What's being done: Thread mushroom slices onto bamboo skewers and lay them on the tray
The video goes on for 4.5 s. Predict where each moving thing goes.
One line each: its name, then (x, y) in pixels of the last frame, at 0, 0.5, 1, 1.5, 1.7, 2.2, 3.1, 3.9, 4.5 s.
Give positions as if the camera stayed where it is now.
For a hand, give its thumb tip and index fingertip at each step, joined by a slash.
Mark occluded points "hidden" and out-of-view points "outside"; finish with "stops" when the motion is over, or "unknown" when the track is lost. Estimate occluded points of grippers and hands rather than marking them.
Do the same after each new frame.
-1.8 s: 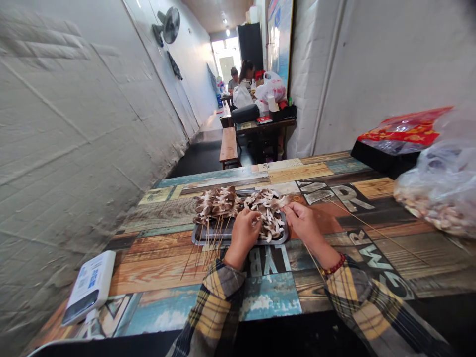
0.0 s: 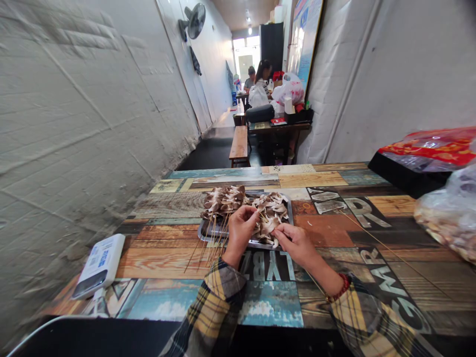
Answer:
bamboo skewer with mushroom slices: (289, 250) (292, 249) (293, 245) (289, 247) (290, 248) (305, 242) (301, 246) (293, 252) (289, 255)
mushroom slice: (259, 210) (260, 212) (269, 216) (269, 218) (272, 220) (291, 208) hidden hidden hidden
left hand: (261, 213)/(258, 214) (260, 214)/(260, 214) (268, 217)/(268, 216) (270, 216)/(269, 222) (272, 218)/(270, 225) (261, 212)/(262, 212) (253, 221)/(257, 222) (257, 217)/(256, 216) (254, 215)/(254, 217)
right hand: (275, 232)/(274, 239) (276, 231)/(275, 239) (278, 226)/(277, 236) (275, 228)/(276, 238) (276, 227)/(279, 238) (293, 213)/(288, 220) (286, 219)/(283, 227) (277, 228)/(277, 237) (271, 235)/(271, 245)

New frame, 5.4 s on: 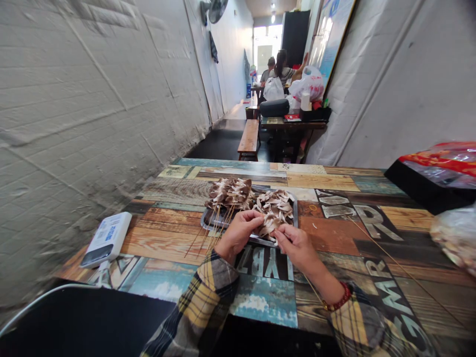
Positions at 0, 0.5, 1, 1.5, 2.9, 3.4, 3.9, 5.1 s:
bamboo skewer with mushroom slices: (292, 254) (291, 254) (296, 251) (306, 246) (291, 254) (291, 254) (290, 255) (293, 252)
mushroom slice: (266, 218) (268, 218) (279, 213) hidden hidden hidden hidden hidden
mushroom slice: hidden hidden hidden (269, 225) (258, 209) (261, 212) (259, 212) (269, 216)
left hand: (267, 219)/(265, 222) (268, 217)/(268, 221) (263, 212)/(267, 213) (262, 228)/(271, 226) (260, 211)/(258, 211) (265, 215)/(262, 215) (258, 210)/(254, 210) (268, 218)/(267, 217)
right hand: (275, 232)/(275, 243) (274, 231)/(275, 243) (283, 224)/(282, 234) (296, 215)/(290, 221) (275, 232)/(275, 243) (275, 232)/(276, 243) (274, 234)/(276, 246) (278, 229)/(277, 239)

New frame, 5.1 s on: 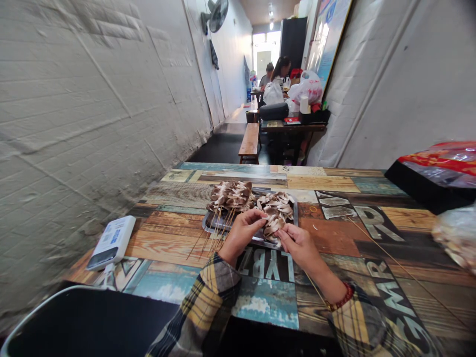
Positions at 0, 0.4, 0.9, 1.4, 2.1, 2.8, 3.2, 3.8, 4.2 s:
bamboo skewer with mushroom slices: (293, 253) (291, 253) (291, 254) (292, 254) (302, 247) (294, 254) stops
mushroom slice: (269, 218) (269, 218) (267, 219) (270, 220) (287, 212) hidden hidden hidden hidden
left hand: (268, 220)/(267, 219) (269, 219)/(269, 223) (266, 217)/(265, 224) (267, 217)/(268, 222) (264, 222)/(265, 221) (259, 209)/(260, 208) (260, 211)/(260, 208) (263, 213)/(262, 214) (267, 217)/(266, 219)
right hand: (278, 231)/(278, 241) (276, 232)/(275, 241) (276, 233)/(273, 239) (278, 231)/(280, 242) (291, 220)/(290, 231) (279, 231)/(281, 243) stops

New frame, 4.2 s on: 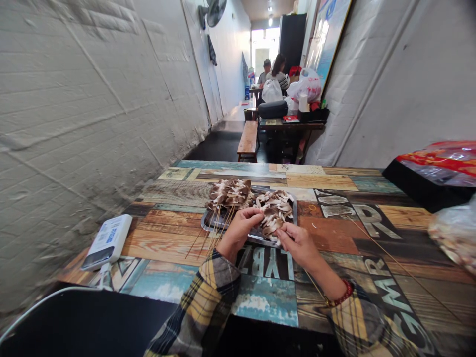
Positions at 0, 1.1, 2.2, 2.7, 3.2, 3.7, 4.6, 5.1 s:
bamboo skewer with mushroom slices: (293, 252) (293, 253) (293, 252) (294, 253) (303, 245) (302, 245) (293, 252) (293, 252)
mushroom slice: (265, 213) (258, 208) (263, 210) (268, 215) (284, 208) hidden hidden hidden
mushroom slice: hidden hidden hidden hidden hidden (265, 221) (258, 208) (259, 208)
left hand: (267, 216)/(266, 217) (259, 209)/(257, 209) (263, 210)/(264, 211) (267, 214)/(265, 219) (258, 206)/(261, 206) (265, 225)/(270, 222) (260, 208)/(260, 212) (260, 208)/(259, 209)
right hand: (277, 231)/(280, 242) (277, 232)/(280, 244) (277, 230)/(278, 241) (277, 230)/(280, 241) (289, 221)/(290, 233) (288, 220)/(288, 230) (278, 231)/(281, 243) (277, 231)/(281, 243)

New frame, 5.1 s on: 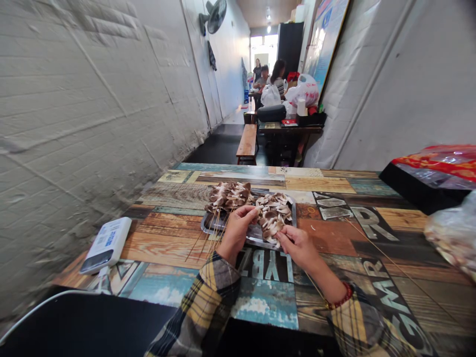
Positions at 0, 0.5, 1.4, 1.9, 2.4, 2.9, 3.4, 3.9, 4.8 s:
mushroom slice: (259, 210) (258, 209) (260, 210) (258, 208) (260, 210) (263, 213) (263, 214) (263, 213) (278, 211)
right hand: (277, 233)/(280, 245) (276, 234)/(279, 245) (277, 233)/(279, 244) (276, 234)/(280, 246) (276, 234)/(280, 246) (277, 232)/(280, 244) (274, 234)/(275, 243) (275, 237)/(273, 244) (286, 226)/(285, 237)

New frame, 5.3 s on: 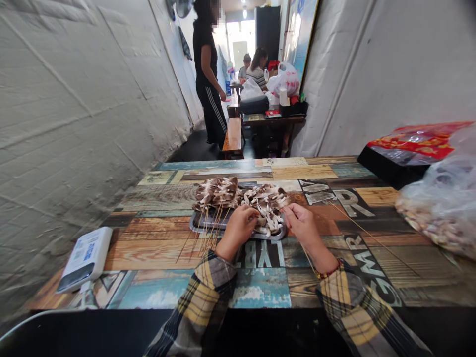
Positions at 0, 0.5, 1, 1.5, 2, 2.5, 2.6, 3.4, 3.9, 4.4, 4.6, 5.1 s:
bamboo skewer with mushroom slices: (295, 232) (294, 233) (290, 234) (288, 235) (282, 242) stops
mushroom slice: (260, 222) (260, 217) (245, 204) (247, 207) (243, 203) (242, 203) (242, 203) (247, 202) (246, 203) (242, 204) (243, 204) (247, 203)
left hand: (256, 219)/(261, 217) (256, 220)/(260, 223) (250, 206)/(245, 197) (246, 203)/(245, 202) (243, 203)/(240, 198) (241, 203)/(241, 201) (241, 202)/(240, 201) (248, 206)/(249, 201) (246, 203)/(245, 204) (242, 201)/(238, 202) (242, 202)/(239, 203) (246, 204)/(243, 204)
right hand: (283, 208)/(281, 214) (281, 209)/(280, 219) (277, 212)/(277, 222) (275, 215)/(275, 226) (268, 225)/(271, 235) stops

